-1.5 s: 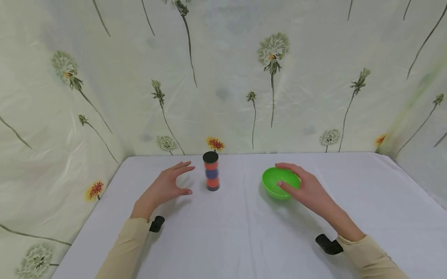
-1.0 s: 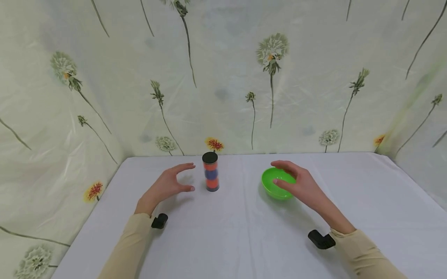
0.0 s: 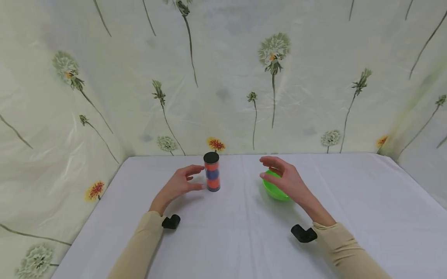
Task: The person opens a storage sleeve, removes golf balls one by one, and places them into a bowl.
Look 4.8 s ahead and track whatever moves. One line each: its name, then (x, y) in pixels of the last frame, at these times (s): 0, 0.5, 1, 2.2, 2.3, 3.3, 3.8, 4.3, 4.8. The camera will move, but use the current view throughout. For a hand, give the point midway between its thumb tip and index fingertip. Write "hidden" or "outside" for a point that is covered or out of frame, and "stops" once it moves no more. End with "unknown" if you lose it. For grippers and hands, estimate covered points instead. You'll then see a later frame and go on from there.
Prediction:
clear plastic golf ball sleeve: (212, 174) (212, 174) (213, 173) (214, 177) (214, 178) (216, 182) (219, 184) stops
black round sleeve cap: (211, 157) (211, 157) (211, 158) (218, 161) (220, 161) (229, 171) (236, 175) (239, 179) (240, 181)
orange golf ball: (212, 166) (212, 166) (212, 166) (216, 169) (217, 170) (223, 176) (228, 179) (231, 181) (232, 184)
blue golf ball: (212, 174) (212, 174) (213, 175) (213, 178) (213, 179) (215, 183) (218, 185) stops
left hand: (214, 176) (219, 175) (223, 173) (224, 174) (225, 175) (227, 181) (230, 183) (231, 185) (232, 187)
right hand: (268, 166) (263, 165) (262, 167) (258, 169) (258, 170) (250, 174) (246, 176) (245, 179) (246, 181)

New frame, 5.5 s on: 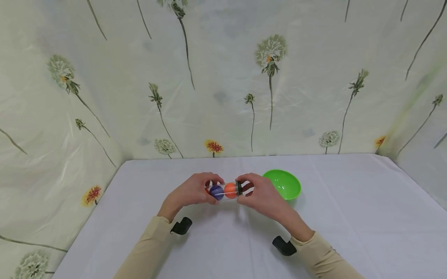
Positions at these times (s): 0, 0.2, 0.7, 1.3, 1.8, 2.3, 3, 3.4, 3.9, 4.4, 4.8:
clear plastic golf ball sleeve: (218, 192) (218, 192) (219, 192) (218, 193) (218, 195) (218, 195) (216, 190) (215, 188) (216, 185) (214, 184) (212, 185)
black round sleeve cap: (239, 188) (239, 188) (240, 188) (238, 188) (240, 189) (239, 189) (242, 185) (244, 183) (244, 180) (241, 180) (238, 178)
orange golf ball: (230, 191) (231, 191) (232, 191) (230, 191) (231, 192) (231, 192) (227, 188) (224, 185) (222, 181) (220, 179) (216, 180)
left hand: (230, 193) (230, 193) (230, 193) (229, 194) (230, 195) (229, 194) (227, 191) (225, 189) (225, 186) (223, 185) (221, 186)
right hand: (246, 188) (246, 189) (245, 188) (245, 187) (247, 190) (246, 190) (249, 185) (249, 182) (249, 179) (246, 178) (243, 177)

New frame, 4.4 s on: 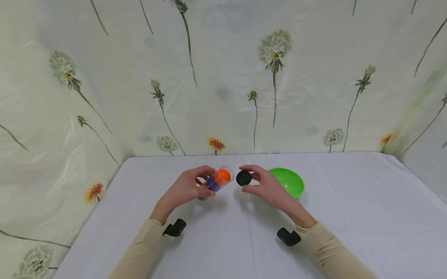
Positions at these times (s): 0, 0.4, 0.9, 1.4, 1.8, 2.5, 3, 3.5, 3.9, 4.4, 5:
clear plastic golf ball sleeve: (216, 182) (214, 184) (211, 184) (209, 185) (208, 185) (207, 187) (206, 187) (208, 184) (208, 183) (210, 181) (209, 179)
black round sleeve cap: (244, 178) (241, 177) (234, 178) (229, 177) stops
orange golf ball: (222, 177) (218, 178) (213, 177) (211, 178) (208, 178) (208, 180) (207, 179) (210, 177) (211, 175) (215, 175) (218, 176)
blue golf ball: (213, 184) (211, 186) (209, 188) (208, 189) (206, 189) (206, 192) (205, 190) (206, 188) (207, 186) (208, 184) (206, 180)
orange golf ball: hidden hidden (207, 196) (207, 197) (205, 199) (205, 200) (204, 200) (205, 197) (204, 195) (201, 188) (197, 181)
right hand: (249, 177) (246, 176) (241, 176) (236, 177) (236, 176) (238, 177) (239, 175) (240, 174) (241, 174) (244, 178) (247, 185)

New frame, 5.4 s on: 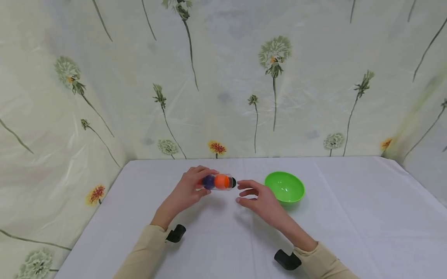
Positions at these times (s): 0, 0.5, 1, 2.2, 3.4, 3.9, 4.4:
orange golf ball: (221, 181) (223, 183) (224, 184) (235, 182) (273, 173) (285, 176) (285, 182)
right hand: (244, 189) (240, 184) (239, 183) (244, 180) (277, 171) (289, 175) (292, 181)

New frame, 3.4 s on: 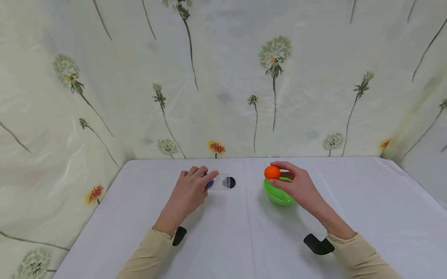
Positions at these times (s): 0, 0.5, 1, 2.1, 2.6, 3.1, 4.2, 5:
orange golf ball: (272, 173) (285, 176) (285, 183) (279, 188) stops
right hand: (277, 171) (289, 175) (291, 181) (285, 179) (276, 175) (263, 177) (238, 183) (236, 184)

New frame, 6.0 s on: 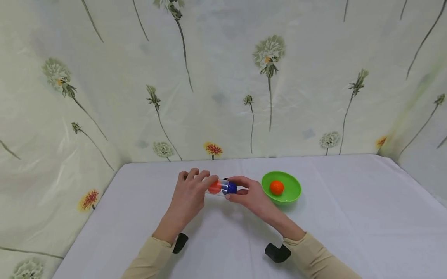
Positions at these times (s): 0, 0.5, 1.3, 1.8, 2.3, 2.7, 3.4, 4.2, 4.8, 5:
clear plastic golf ball sleeve: (209, 185) (211, 186) (209, 190) (206, 189) (205, 189) stops
blue golf ball: (230, 188) (236, 186) (247, 181) (260, 177) (276, 176) (284, 179) (289, 184) (285, 192) stops
right hand: (235, 186) (240, 185) (252, 179) (266, 175) (280, 174) (289, 177) (293, 182) (292, 184) (281, 180) (275, 181)

